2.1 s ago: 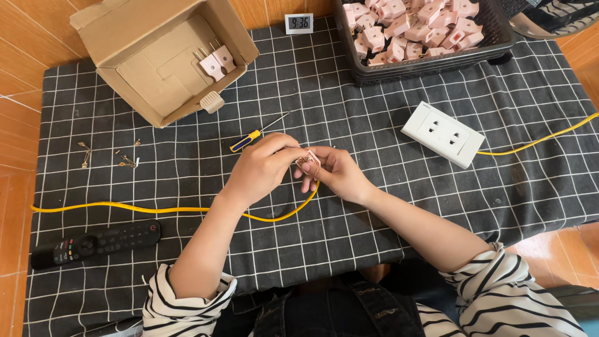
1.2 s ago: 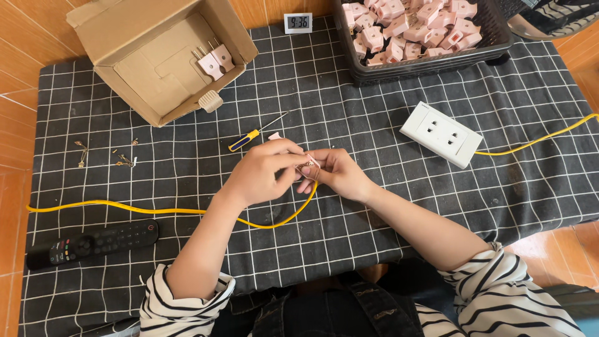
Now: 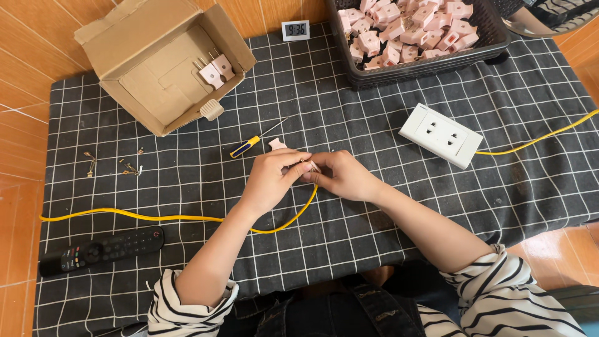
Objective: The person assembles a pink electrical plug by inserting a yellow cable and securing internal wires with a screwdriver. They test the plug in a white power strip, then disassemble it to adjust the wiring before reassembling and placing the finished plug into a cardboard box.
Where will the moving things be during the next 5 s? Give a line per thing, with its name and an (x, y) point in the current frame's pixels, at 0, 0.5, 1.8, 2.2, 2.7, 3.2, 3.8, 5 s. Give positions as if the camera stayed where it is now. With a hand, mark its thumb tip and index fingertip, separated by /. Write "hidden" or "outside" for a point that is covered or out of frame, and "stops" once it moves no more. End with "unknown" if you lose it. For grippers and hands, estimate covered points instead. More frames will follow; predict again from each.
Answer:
pink plug body with prongs: (312, 168) (313, 171) (311, 167) (315, 155) (315, 155) (318, 152) (326, 148) (325, 145)
yellow plug cable: (183, 217) (182, 220) (183, 220) (183, 215) (183, 214) (185, 211) (190, 207) (191, 206)
left hand: (308, 164)/(312, 155) (310, 167)/(314, 159) (312, 162)/(314, 153) (315, 170)/(312, 143) (311, 169)/(313, 140) (320, 168)/(315, 132) (318, 164)/(310, 134) (311, 163)/(307, 130)
right hand: (303, 176)/(310, 180) (302, 186)/(299, 181) (300, 175)/(296, 172) (305, 153)/(298, 154) (306, 154)/(298, 148) (310, 147)/(301, 145) (321, 142)/(313, 138) (322, 137)/(314, 135)

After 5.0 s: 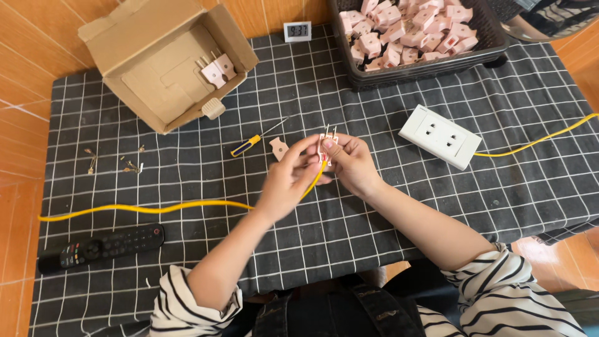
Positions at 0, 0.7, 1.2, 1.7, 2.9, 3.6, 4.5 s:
pink plug body with prongs: (327, 146) (326, 144) (325, 147) (323, 148) (320, 157) (320, 158) (324, 149)
pink plug cover: (279, 148) (288, 152) (294, 155) (303, 144) (319, 159) (319, 158) (324, 149)
left hand: (313, 163)/(309, 130) (296, 165)/(293, 143) (294, 170)/(293, 141) (307, 160)/(303, 139) (318, 173)/(325, 158) (320, 173)/(324, 159) (320, 168)/(327, 143)
right hand: (324, 138)/(316, 136) (321, 137)/(313, 137) (319, 140)/(311, 141) (317, 142)/(310, 142) (312, 155)/(308, 146) (312, 168)/(304, 146) (310, 158)/(308, 139)

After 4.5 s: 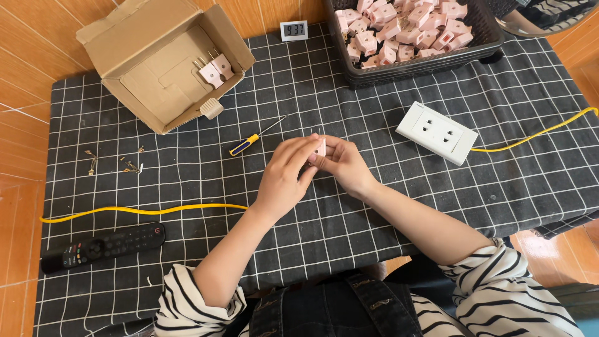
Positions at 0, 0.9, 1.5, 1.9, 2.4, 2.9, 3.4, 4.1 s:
pink plug body with prongs: (319, 147) (308, 156) (288, 199) (288, 203) (289, 196) (306, 156) stops
pink plug cover: (318, 147) (308, 157) (288, 200) (288, 204) (289, 197) (306, 157) stops
yellow plug cable: (189, 207) (184, 209) (183, 225) (185, 222) (185, 224) (184, 209) stops
left hand: (315, 165)/(322, 141) (310, 151)/(316, 143) (291, 140)/(294, 139) (319, 168)/(334, 155) (314, 160)/(318, 153) (297, 150)/(296, 133) (295, 153)/(293, 135) (301, 152)/(296, 143)
right hand: (306, 155)/(303, 137) (299, 169)/(299, 167) (285, 213)/(276, 204) (286, 219)/(285, 210) (287, 212)/(287, 205) (295, 172)/(298, 164) (298, 165)/(302, 146) (298, 162)/(302, 156)

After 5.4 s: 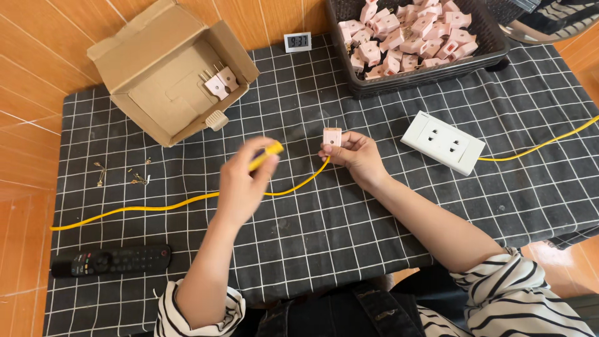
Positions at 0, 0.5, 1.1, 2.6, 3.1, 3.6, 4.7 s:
pink plug body with prongs: (332, 138) (331, 136) (328, 138) (320, 144) stops
pink plug cover: (332, 139) (330, 137) (327, 138) (319, 145) stops
yellow and blue screwdriver: (273, 150) (291, 168) (294, 168) (287, 168) stops
left hand: (265, 151)/(266, 138) (294, 171)/(292, 165) (293, 173)/(296, 168) (293, 174)/(305, 157) (284, 167)/(282, 146) (293, 174)/(303, 155) (286, 168)/(279, 143)
right hand: (322, 146)/(329, 143) (320, 145)/(329, 142) (317, 149)/(329, 143) (312, 154)/(324, 149) stops

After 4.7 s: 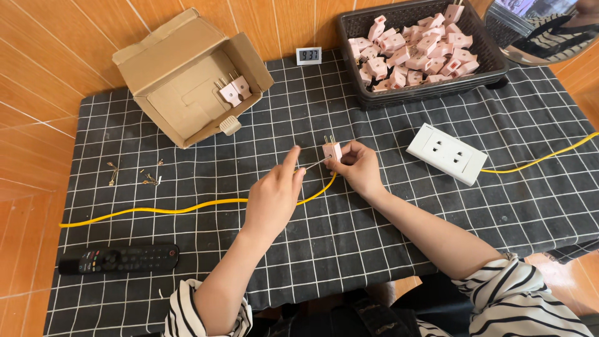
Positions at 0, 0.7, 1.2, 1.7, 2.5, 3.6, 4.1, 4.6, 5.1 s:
pink plug body with prongs: (332, 152) (331, 151) (340, 141) (340, 145) (321, 165) (319, 169) (316, 175) stops
pink plug cover: (330, 152) (329, 151) (339, 142) (339, 146) (320, 164) hidden hidden hidden hidden
yellow plug cable: (202, 205) (202, 204) (201, 201) (202, 199) (188, 199) stops
yellow and blue screwdriver: (299, 171) (302, 177) (270, 153) (273, 170) stops
white power strip with yellow cord: (447, 154) (447, 154) (447, 154) (447, 154) (442, 156) (330, 178) stops
left hand: (301, 171)/(295, 147) (299, 171)/(291, 148) (269, 151)/(266, 132) (325, 188)/(331, 178) (315, 169)/(316, 151) (323, 173)/(324, 158) (326, 190)/(321, 154) (321, 199)/(310, 151) (321, 199)/(310, 152)
right hand: (325, 163)/(336, 157) (323, 162)/(335, 157) (329, 150)/(338, 147) (335, 139)/(335, 138) (400, 167)/(426, 131) (326, 199)/(327, 154) (331, 196)/(328, 153) (332, 200)/(329, 148) (333, 200)/(328, 148)

